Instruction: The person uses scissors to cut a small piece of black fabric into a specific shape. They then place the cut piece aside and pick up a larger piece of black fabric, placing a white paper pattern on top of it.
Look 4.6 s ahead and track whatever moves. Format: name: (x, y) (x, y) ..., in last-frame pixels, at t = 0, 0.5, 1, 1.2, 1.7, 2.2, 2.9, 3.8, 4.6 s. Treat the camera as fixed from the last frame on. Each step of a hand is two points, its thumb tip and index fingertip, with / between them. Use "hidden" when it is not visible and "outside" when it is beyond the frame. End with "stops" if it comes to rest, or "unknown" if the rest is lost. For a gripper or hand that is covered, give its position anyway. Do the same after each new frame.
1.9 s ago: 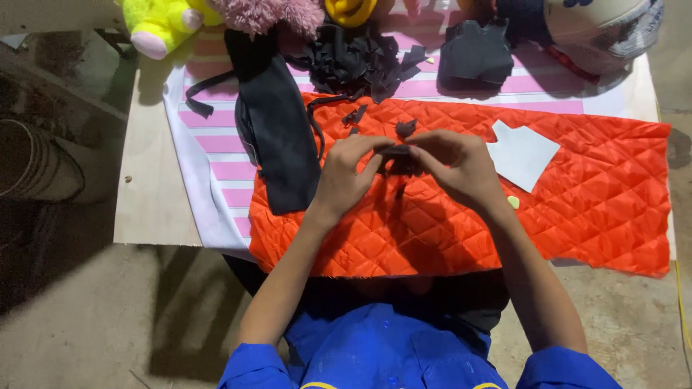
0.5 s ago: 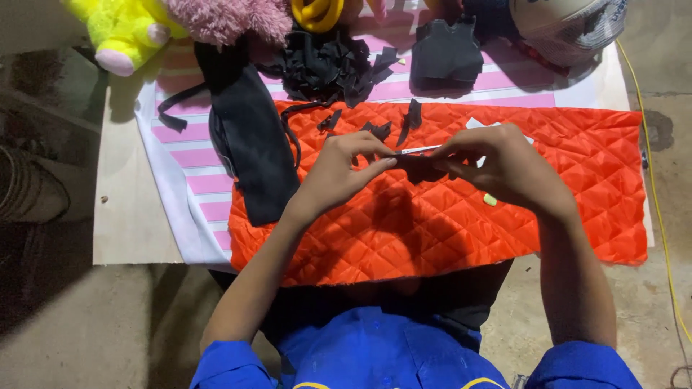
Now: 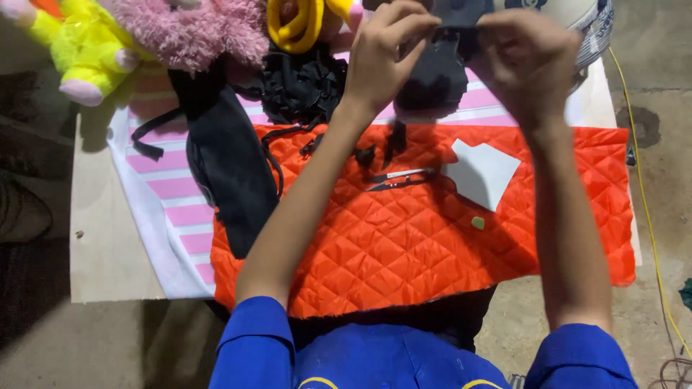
small black vest-shaped fabric piece: (460, 15) (433, 58) (433, 58) (434, 58) (429, 59) (426, 56) (425, 61) (426, 64) (430, 68)
left hand: (427, 37)/(437, 24) (411, 86)/(417, 75) (421, 82)/(418, 80) (420, 90)/(431, 69) (416, 94)/(429, 76) (417, 91)/(428, 76) (418, 89)/(422, 81) (417, 87)/(432, 69) (433, 46)/(433, 50)
right hand: (478, 39)/(475, 36) (452, 85)/(451, 77) (444, 85)/(448, 80) (436, 91)/(439, 70) (428, 72)/(444, 44) (428, 55)/(445, 35) (425, 59)/(445, 33) (439, 58)/(442, 50) (420, 82)/(420, 77)

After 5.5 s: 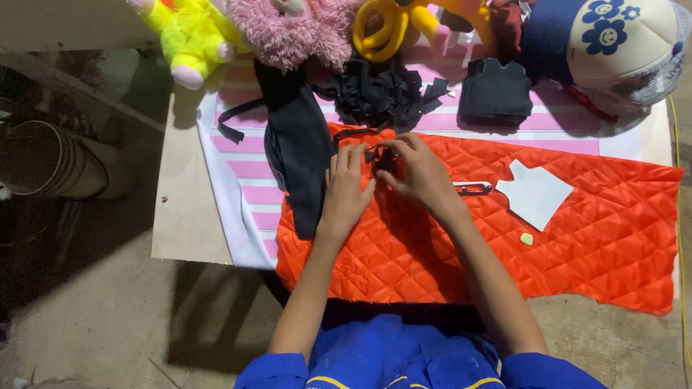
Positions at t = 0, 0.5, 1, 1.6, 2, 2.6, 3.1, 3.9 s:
bunch of small black fabric scraps: (381, 160) (389, 168) (380, 104) hidden hidden hidden hidden hidden
rectangular black fabric piece: hidden hidden hidden (300, 155) (300, 155) (299, 169) (300, 178) (436, 210)
left hand: (372, 180)/(368, 148) (378, 174)/(387, 162) (365, 137)/(358, 121) (347, 157)/(343, 142) (329, 192)/(327, 173) (310, 197)/(308, 188) (304, 196)/(306, 192) (434, 188)/(433, 176)
right hand: (384, 177)/(382, 145) (391, 177)/(384, 162) (395, 130)/(393, 85) (385, 144)/(389, 141) (344, 181)/(342, 162) (322, 200)/(321, 197) (327, 183)/(319, 181) (469, 153)/(458, 160)

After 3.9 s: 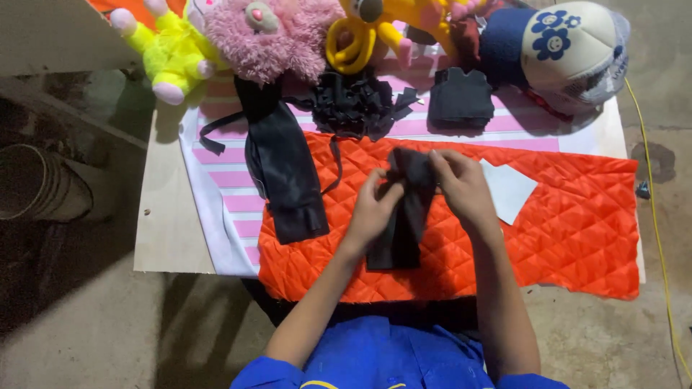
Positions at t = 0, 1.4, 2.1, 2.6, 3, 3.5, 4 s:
thread snip scissors: hidden (447, 181) (431, 181) (435, 182) (431, 185) (433, 183) (449, 180)
left hand: (404, 188)/(402, 177) (421, 237)/(420, 201) (400, 185)/(379, 162) (393, 183)/(388, 180) (383, 186)/(392, 163) (390, 182)/(390, 162) (414, 201)/(407, 169)
right hand: (432, 152)/(424, 160) (451, 184)/(445, 178) (418, 180)/(431, 179) (421, 179)/(431, 177) (417, 180)/(423, 174) (419, 175)/(425, 170) (445, 185)/(448, 164)

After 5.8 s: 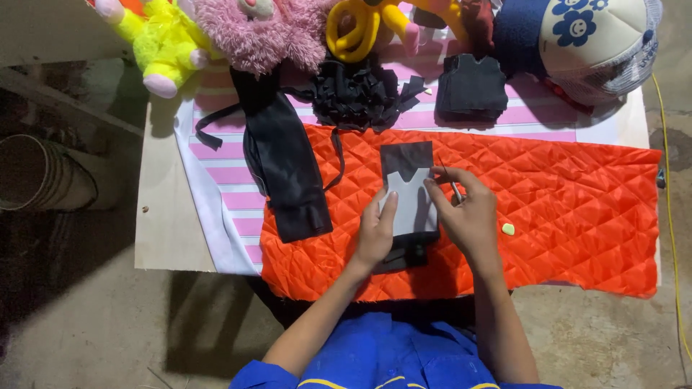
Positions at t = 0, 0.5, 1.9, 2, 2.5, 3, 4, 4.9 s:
thread snip scissors: (454, 189) (448, 182) (401, 202) (399, 201) (407, 200) (441, 211) (446, 203) (449, 203)
left hand: (405, 199)/(407, 183) (420, 220)/(395, 165) (402, 229)/(393, 167) (399, 228)/(394, 167) (398, 230)/(402, 173) (409, 221)/(401, 175) (409, 221)/(401, 175) (409, 219)/(413, 178)
right hand: (427, 184)/(430, 168) (433, 181)/(435, 171) (413, 213)/(402, 188) (411, 213)/(398, 188) (413, 217)/(405, 187) (431, 217)/(443, 196) (433, 209)/(437, 218) (431, 210)/(437, 218)

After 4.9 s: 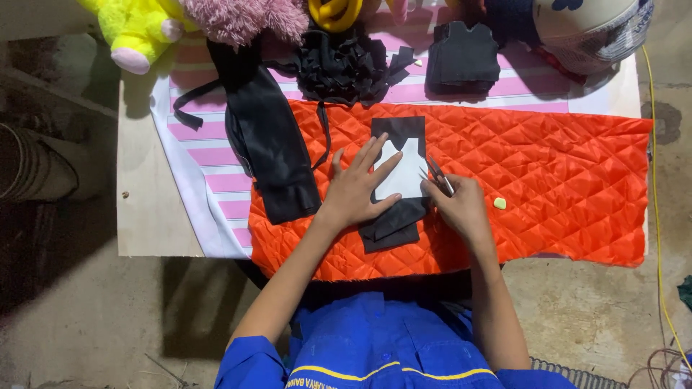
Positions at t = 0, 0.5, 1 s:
right hand: (422, 186)/(428, 194) (420, 187)/(432, 195) (425, 181)/(431, 179)

